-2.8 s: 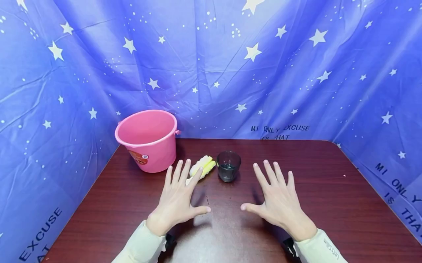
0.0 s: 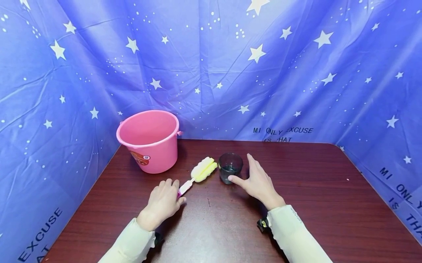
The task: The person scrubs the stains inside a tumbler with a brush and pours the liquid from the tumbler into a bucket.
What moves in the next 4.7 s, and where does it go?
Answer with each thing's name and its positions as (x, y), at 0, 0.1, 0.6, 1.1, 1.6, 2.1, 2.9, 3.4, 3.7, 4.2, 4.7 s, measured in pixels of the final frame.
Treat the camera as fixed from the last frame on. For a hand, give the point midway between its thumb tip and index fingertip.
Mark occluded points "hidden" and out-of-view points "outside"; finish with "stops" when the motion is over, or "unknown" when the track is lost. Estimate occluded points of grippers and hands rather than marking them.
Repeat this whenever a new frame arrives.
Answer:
sponge brush with pink and white handle: (186, 186) (186, 186) (186, 186) (186, 186) (187, 187) (187, 186) (186, 186) (185, 183) (184, 182) (183, 181) (180, 177)
left hand: (185, 195) (185, 196) (184, 197) (182, 197) (182, 197) (182, 198) (179, 196) (178, 192) (179, 188) (178, 186) (175, 183)

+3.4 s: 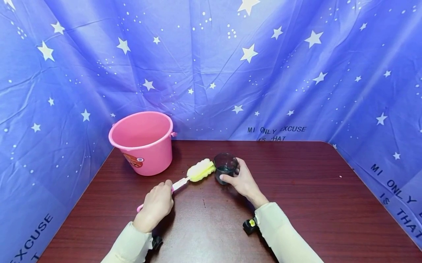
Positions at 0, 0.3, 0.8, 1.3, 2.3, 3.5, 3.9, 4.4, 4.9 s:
sponge brush with pink and white handle: (179, 185) (178, 184) (177, 182) (174, 179) (172, 174) (179, 172) (180, 172) (181, 169) (182, 163)
left hand: (173, 194) (173, 190) (173, 188) (170, 185) (168, 180) (176, 177) (177, 176) (179, 172) (179, 165)

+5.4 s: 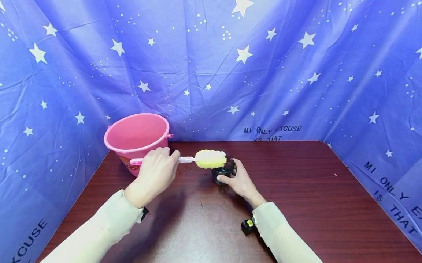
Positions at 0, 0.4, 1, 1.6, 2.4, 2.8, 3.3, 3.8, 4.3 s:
sponge brush with pink and white handle: (182, 160) (187, 156) (198, 152) (205, 150) (211, 148) (212, 148) (213, 150) stops
left hand: (179, 161) (184, 154) (195, 151) (206, 148) (214, 144) (215, 143) (216, 144) (218, 146) (220, 146)

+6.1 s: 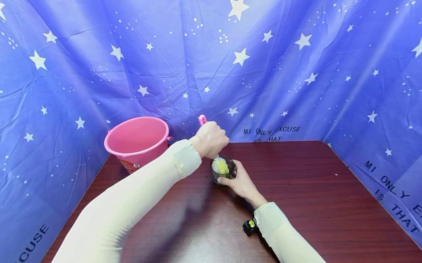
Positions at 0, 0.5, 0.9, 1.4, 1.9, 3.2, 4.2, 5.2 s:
left hand: (221, 149) (224, 148) (225, 146) (223, 145) (221, 146) (225, 145) (225, 146) (229, 142)

